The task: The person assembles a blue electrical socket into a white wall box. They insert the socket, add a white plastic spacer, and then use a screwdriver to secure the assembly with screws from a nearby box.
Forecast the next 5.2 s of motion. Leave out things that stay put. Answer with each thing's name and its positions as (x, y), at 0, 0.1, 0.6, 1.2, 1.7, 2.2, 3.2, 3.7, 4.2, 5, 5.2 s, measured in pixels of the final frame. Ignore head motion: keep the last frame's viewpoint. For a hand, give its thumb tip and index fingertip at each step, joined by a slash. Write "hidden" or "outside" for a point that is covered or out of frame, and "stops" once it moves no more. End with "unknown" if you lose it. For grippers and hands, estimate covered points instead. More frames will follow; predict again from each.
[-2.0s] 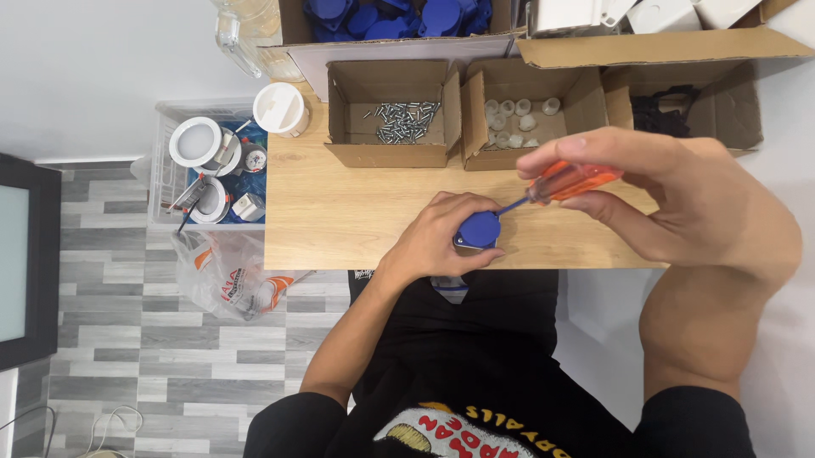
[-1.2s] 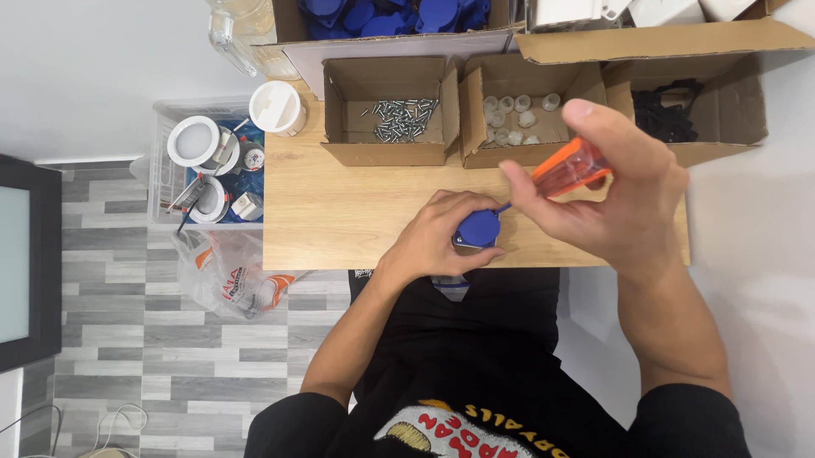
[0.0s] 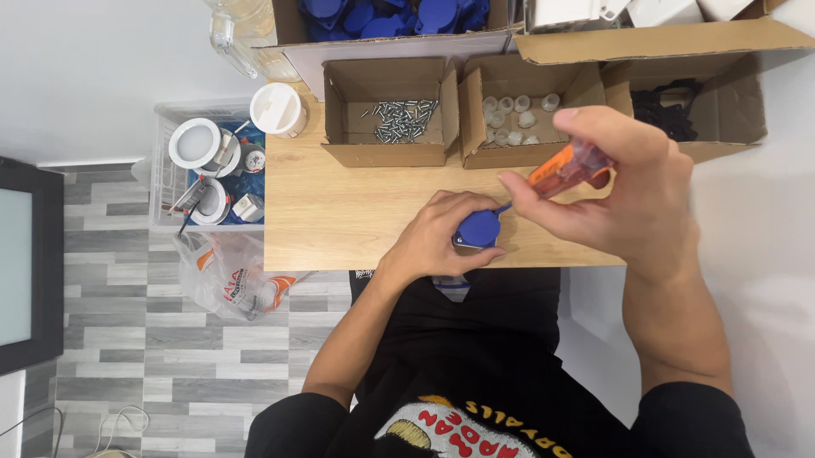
orange-handled screwdriver: (550, 179) (548, 176) (538, 177) (544, 179) (538, 193) (540, 181) (528, 167) (524, 162) (493, 174) (405, 117) (429, 116)
left hand: (502, 256)/(499, 208) (500, 256)/(497, 209) (500, 256)/(498, 210) (503, 257)/(497, 210) (504, 258)/(498, 212) (505, 256)/(496, 212) (508, 244)/(486, 210) (389, 197)/(393, 186) (363, 204)/(370, 199) (400, 252)/(386, 224) (399, 255)/(387, 229)
right hand: (505, 175)/(567, 123) (504, 162)/(577, 115) (562, 175)/(533, 127) (511, 183)/(560, 130) (553, 197)/(533, 161) (518, 206)/(549, 138) unknown

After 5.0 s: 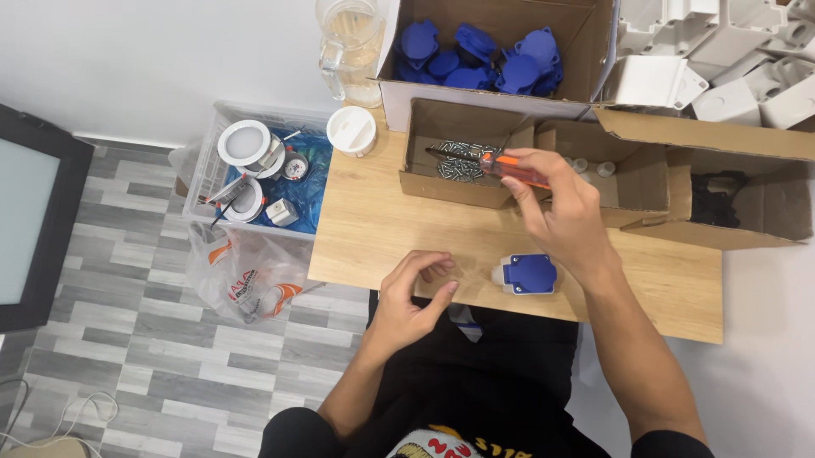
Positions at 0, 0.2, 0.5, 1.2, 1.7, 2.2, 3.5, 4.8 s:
orange-handled screwdriver: (494, 162) (521, 165) (595, 231) (583, 309) (582, 306) (577, 309) (738, 326) (663, 261)
small metal screw: hidden (427, 142) (476, 179) (478, 255) (467, 253) (465, 257) (560, 301) (585, 293)
left hand: (458, 283)/(450, 254) (458, 286)/(451, 260) (449, 269)/(446, 242) (481, 265)/(484, 254) (472, 263)/(478, 252) (469, 263)/(479, 255) (563, 322)/(578, 274) (561, 321)/(565, 274)
right hand: (500, 174)/(514, 164) (545, 180)/(568, 166) (636, 254)/(671, 247) (620, 335)/(641, 328) (623, 334)/(647, 326) (619, 338)/(646, 329) outside (678, 267)/(752, 216)

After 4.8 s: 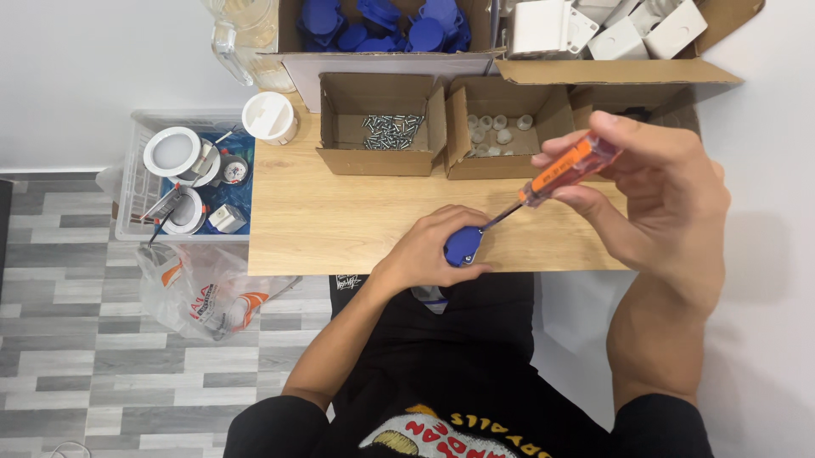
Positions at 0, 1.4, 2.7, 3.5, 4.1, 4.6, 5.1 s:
orange-handled screwdriver: (542, 186) (539, 199) (537, 202) (535, 205) (531, 217) (540, 202) (530, 191)
right hand: (560, 191)/(601, 126) (575, 196)/(557, 160) (561, 206)/(563, 156) (486, 197)/(562, 151) (568, 218)/(556, 190) (503, 186)/(556, 145) (550, 206)/(539, 141)

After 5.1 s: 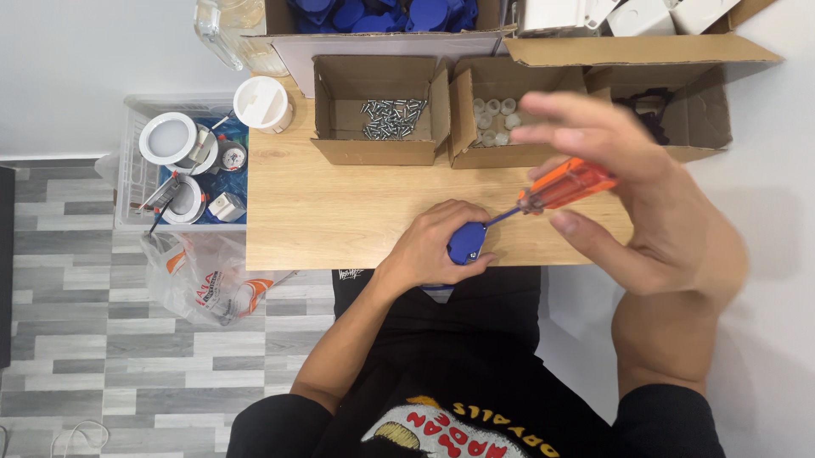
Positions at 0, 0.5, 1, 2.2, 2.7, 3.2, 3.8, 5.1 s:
orange-handled screwdriver: (542, 195) (545, 202) (538, 215) (541, 205) (537, 216) (543, 203) (538, 206) (536, 215)
right hand: (564, 209)/(555, 139) (528, 218)/(570, 150) (481, 213)/(551, 162) (501, 189)/(567, 149) (566, 215)/(541, 193) (505, 209)/(552, 158) (556, 214)/(541, 162) (566, 214)/(537, 184)

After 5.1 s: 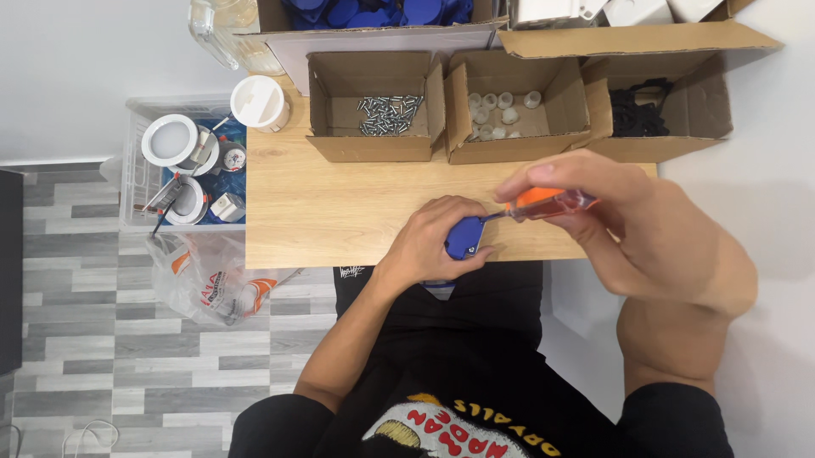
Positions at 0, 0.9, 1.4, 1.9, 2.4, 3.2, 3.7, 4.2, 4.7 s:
orange-handled screwdriver: (528, 207) (522, 213) (516, 182) (531, 205) (581, 184) (529, 196) (527, 189) (520, 195) (524, 195)
blue socket in white wall box: (463, 238) (467, 242) (464, 242) (465, 243) (464, 241) (459, 245) (455, 211) (442, 200) (453, 212)
small metal screw: (484, 220) (478, 223) (472, 239) (475, 248) (475, 219) (473, 222) hidden hidden hidden
left hand: (499, 252)/(487, 217) (491, 242)/(477, 217) (491, 248)/(473, 218) (490, 251)/(472, 222) (489, 247)/(473, 219) (489, 270)/(469, 213) (466, 243)/(434, 192) (462, 227)/(433, 174) (443, 226)/(455, 214)
right hand: (559, 206)/(528, 175) (518, 218)/(546, 182) (499, 202)/(502, 172) (508, 221)/(516, 187) (555, 203)/(565, 159) (495, 201)/(496, 183) (493, 200)/(496, 182) (485, 205)/(491, 180) (490, 231)/(458, 174)

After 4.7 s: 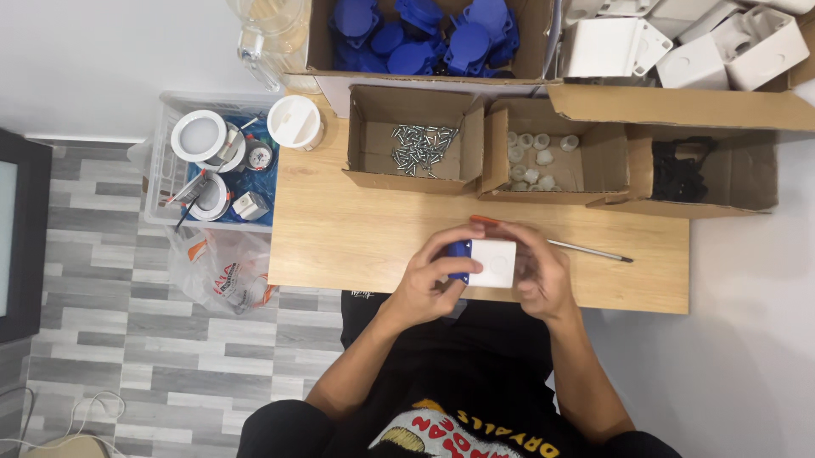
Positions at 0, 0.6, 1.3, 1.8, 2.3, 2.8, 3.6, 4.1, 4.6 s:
blue socket in white wall box: (483, 262) (494, 261) (490, 253) (489, 254) (479, 259) (392, 268) (240, 195) (256, 211) hidden
left hand: (469, 270)/(485, 267) (492, 317)/(478, 221) (491, 278)/(490, 252) (487, 286)/(482, 223) (485, 292)/(480, 238) (381, 301)/(380, 218) (263, 185)/(236, 183) (238, 139)/(217, 132) outside
right hand: (520, 293)/(491, 221) (493, 292)/(516, 246) (502, 280)/(510, 218) (500, 289)/(512, 245) (488, 285)/(507, 234) (477, 292)/(486, 238) (464, 272)/(461, 256) (467, 276)/(459, 262) (475, 281)/(469, 265)

